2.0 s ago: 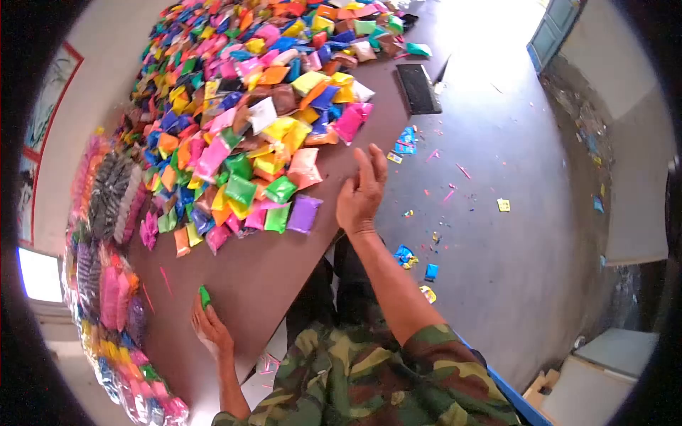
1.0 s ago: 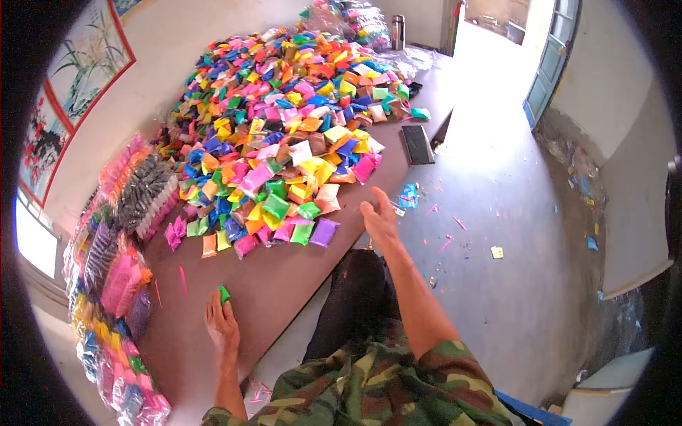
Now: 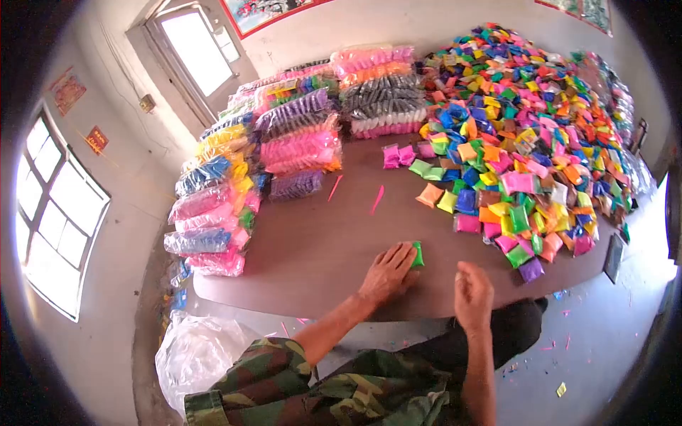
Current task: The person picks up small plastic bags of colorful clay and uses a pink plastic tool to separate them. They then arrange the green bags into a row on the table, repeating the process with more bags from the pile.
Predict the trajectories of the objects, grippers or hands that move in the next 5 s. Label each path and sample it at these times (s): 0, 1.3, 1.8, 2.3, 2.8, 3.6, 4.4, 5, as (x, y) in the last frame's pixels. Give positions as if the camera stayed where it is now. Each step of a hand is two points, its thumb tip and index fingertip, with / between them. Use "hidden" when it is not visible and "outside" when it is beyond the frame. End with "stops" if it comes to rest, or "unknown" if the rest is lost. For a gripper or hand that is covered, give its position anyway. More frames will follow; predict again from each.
green clay bag: (416, 255) (415, 251) (418, 252) (418, 258) (421, 262) (419, 263) (431, 263) (429, 262)
pink plastic clay knife: (377, 199) (377, 199) (377, 199) (377, 199) (377, 199) (377, 199) (379, 209) (386, 217)
left hand: (412, 274)/(412, 250) (419, 279)/(415, 248) (415, 289)/(421, 255) (411, 272)/(414, 249) (422, 277)/(423, 248) (386, 221)/(379, 212) (375, 213)/(374, 211) (381, 217)/(378, 214)
right hand: (461, 276)/(462, 265) (445, 277)/(445, 266) (424, 279)/(425, 261) (415, 280)/(419, 259) (417, 284)/(421, 260) (420, 281)/(423, 265) stops

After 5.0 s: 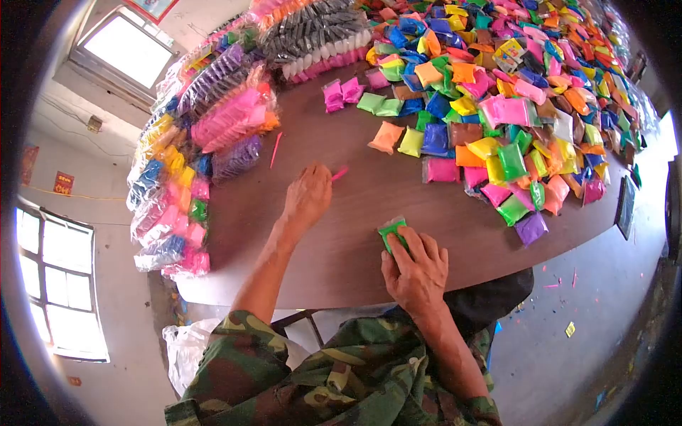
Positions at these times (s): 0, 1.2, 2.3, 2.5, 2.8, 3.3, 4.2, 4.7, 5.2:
green clay bag: (393, 233) (395, 240) (385, 243) (384, 241) (381, 242) (373, 238) (320, 210) stops
green clay bag: (511, 162) (511, 162) (511, 162) (511, 162) (511, 162) (511, 162) (511, 162) (504, 165) (406, 233)
pink plastic clay knife: (335, 177) (365, 224) (359, 244) (360, 246) (311, 222) (279, 199) stops
left hand: (329, 178)/(325, 175) (362, 229)/(361, 225) (357, 252)/(355, 247) (360, 254)/(356, 250) (312, 228)/(309, 227) (281, 202)/(279, 203) stops
right hand: (387, 257)/(391, 235) (394, 258)/(397, 240) (388, 253)/(398, 241) (390, 251)/(396, 240) (392, 249)/(394, 238) (372, 266)/(371, 247) (422, 197)/(424, 180) (495, 174)/(507, 156) (411, 262)/(406, 239)

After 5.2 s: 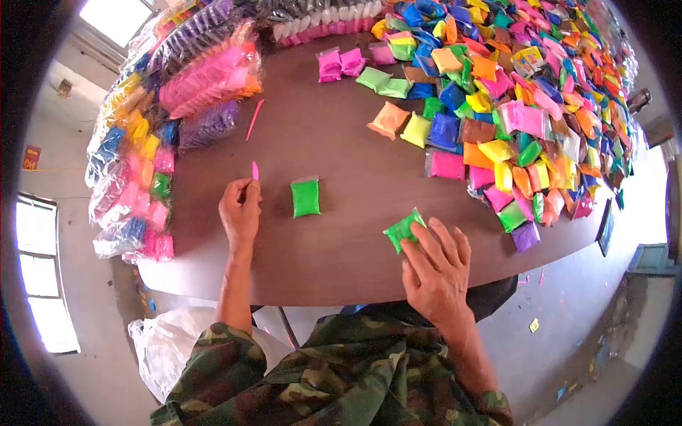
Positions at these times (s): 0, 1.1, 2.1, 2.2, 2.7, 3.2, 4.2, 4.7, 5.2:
green clay bag: (404, 230) (409, 226) (416, 243) (416, 244) (419, 243) (419, 243) (418, 247) stops
pink plastic clay knife: (255, 176) (253, 176) (344, 214) (388, 234) (403, 233) (420, 232) (398, 232) (395, 229) (394, 246)
left hand: (254, 182)/(254, 183) (253, 181)/(252, 183) (334, 224)/(333, 217) (376, 238)/(377, 231) (392, 235)/(393, 231) (408, 234)/(410, 226) (387, 234)/(386, 228) (389, 236)/(387, 233) (385, 251)/(383, 248)
right hand: (408, 262)/(407, 239) (388, 264)/(402, 237) (417, 277)/(410, 256) (416, 279)/(409, 256) (419, 278)/(413, 258) (417, 278)/(412, 258) (416, 279)/(412, 258) (415, 277)/(415, 259) (406, 278)/(415, 256)

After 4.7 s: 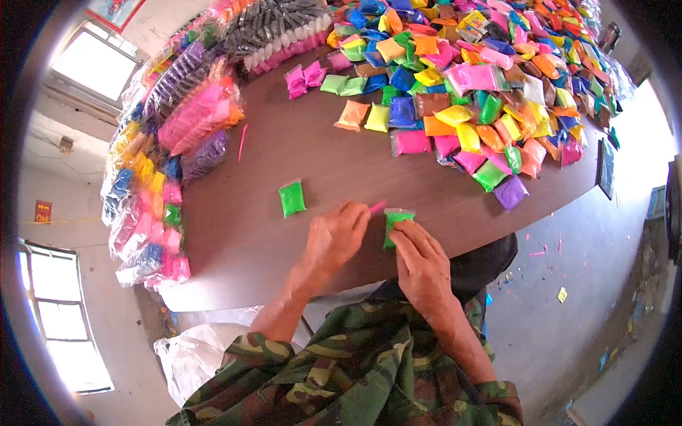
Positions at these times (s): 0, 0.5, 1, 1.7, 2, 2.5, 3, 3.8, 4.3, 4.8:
green clay bag: (397, 225) (393, 225) (391, 224) (395, 224) (393, 224) (390, 223) (390, 220) (384, 218) (387, 216) (337, 191)
pink plastic clay knife: (373, 210) (371, 223) (374, 232) (383, 223) (383, 222) (366, 227) (366, 230) (270, 203) (261, 203) (258, 202)
left hand: (368, 217)/(366, 215) (364, 230)/(362, 227) (367, 238)/(365, 236) (373, 227)/(371, 223) (373, 229)/(370, 226) (359, 240)/(356, 235) (364, 239)/(360, 237) (269, 211)/(266, 210) (260, 209)/(260, 213) (257, 207)/(259, 211)
right hand: (399, 251)/(393, 232) (390, 253)/(392, 229) (389, 246)/(393, 226) (391, 244)/(393, 228) (391, 241)/(394, 226) (394, 237)/(396, 223) (399, 234)/(398, 223) (384, 250)/(386, 220) (375, 261)/(383, 224) (344, 211)/(332, 197)

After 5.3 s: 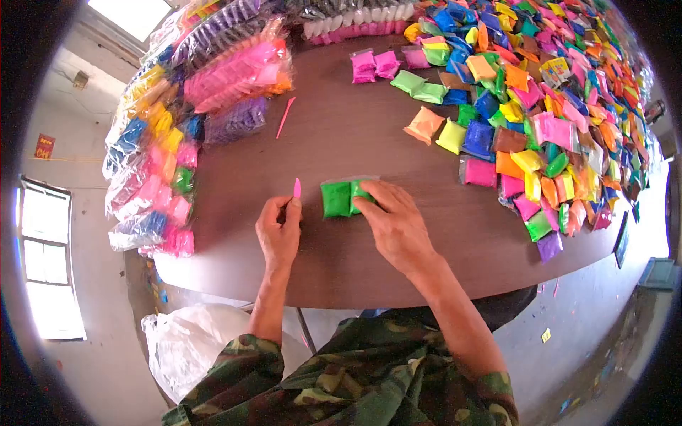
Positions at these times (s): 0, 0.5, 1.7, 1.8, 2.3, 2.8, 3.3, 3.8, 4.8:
green clay bag: (362, 195) (340, 189) stops
green clay bag: (564, 217) (564, 217) (458, 262) (450, 262) (462, 254) (459, 245) (464, 248) stops
right hand: (371, 216)/(360, 200) (351, 218)/(334, 199) (466, 259)/(465, 246) (457, 256)/(460, 247) (474, 254)/(486, 237) (435, 288)/(452, 257) (436, 289)/(456, 257) (427, 285)/(457, 246) (432, 284)/(461, 251)

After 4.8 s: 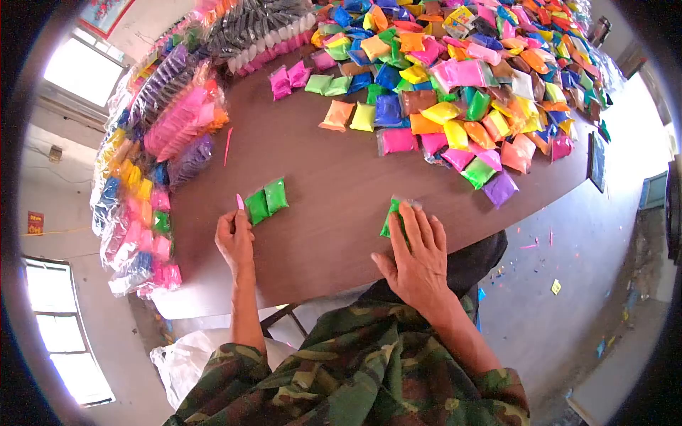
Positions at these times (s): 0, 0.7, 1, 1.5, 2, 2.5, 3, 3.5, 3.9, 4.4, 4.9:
green clay bag: (396, 216) (387, 220) (383, 235) (386, 236) (386, 235) (382, 237) (380, 235) (380, 234) (378, 232) (312, 216) (254, 192)
pink plastic clay knife: (241, 206) (256, 215) (369, 226) (381, 219) (388, 218) (366, 231) (348, 229) (367, 251) (308, 230) (231, 225) (233, 224)
left hand: (239, 211)/(243, 216) (255, 223)/(254, 225) (360, 231)/(358, 225) (374, 223)/(373, 215) (380, 221)/(375, 218) (358, 234)/(354, 234) (344, 237)/(338, 237) (357, 255)/(351, 254) (305, 238)/(300, 238) (231, 230)/(232, 235) (230, 231)/(233, 236)
right hand: (376, 256)/(393, 216) (384, 251)/(385, 219) (378, 263)/(378, 234) (384, 261)/(381, 237) (383, 258)/(383, 237) (378, 260)/(385, 237) (375, 260)/(385, 238) (379, 256)/(386, 234) (382, 249)/(384, 235) (333, 236)/(318, 223) (270, 208)/(254, 202)

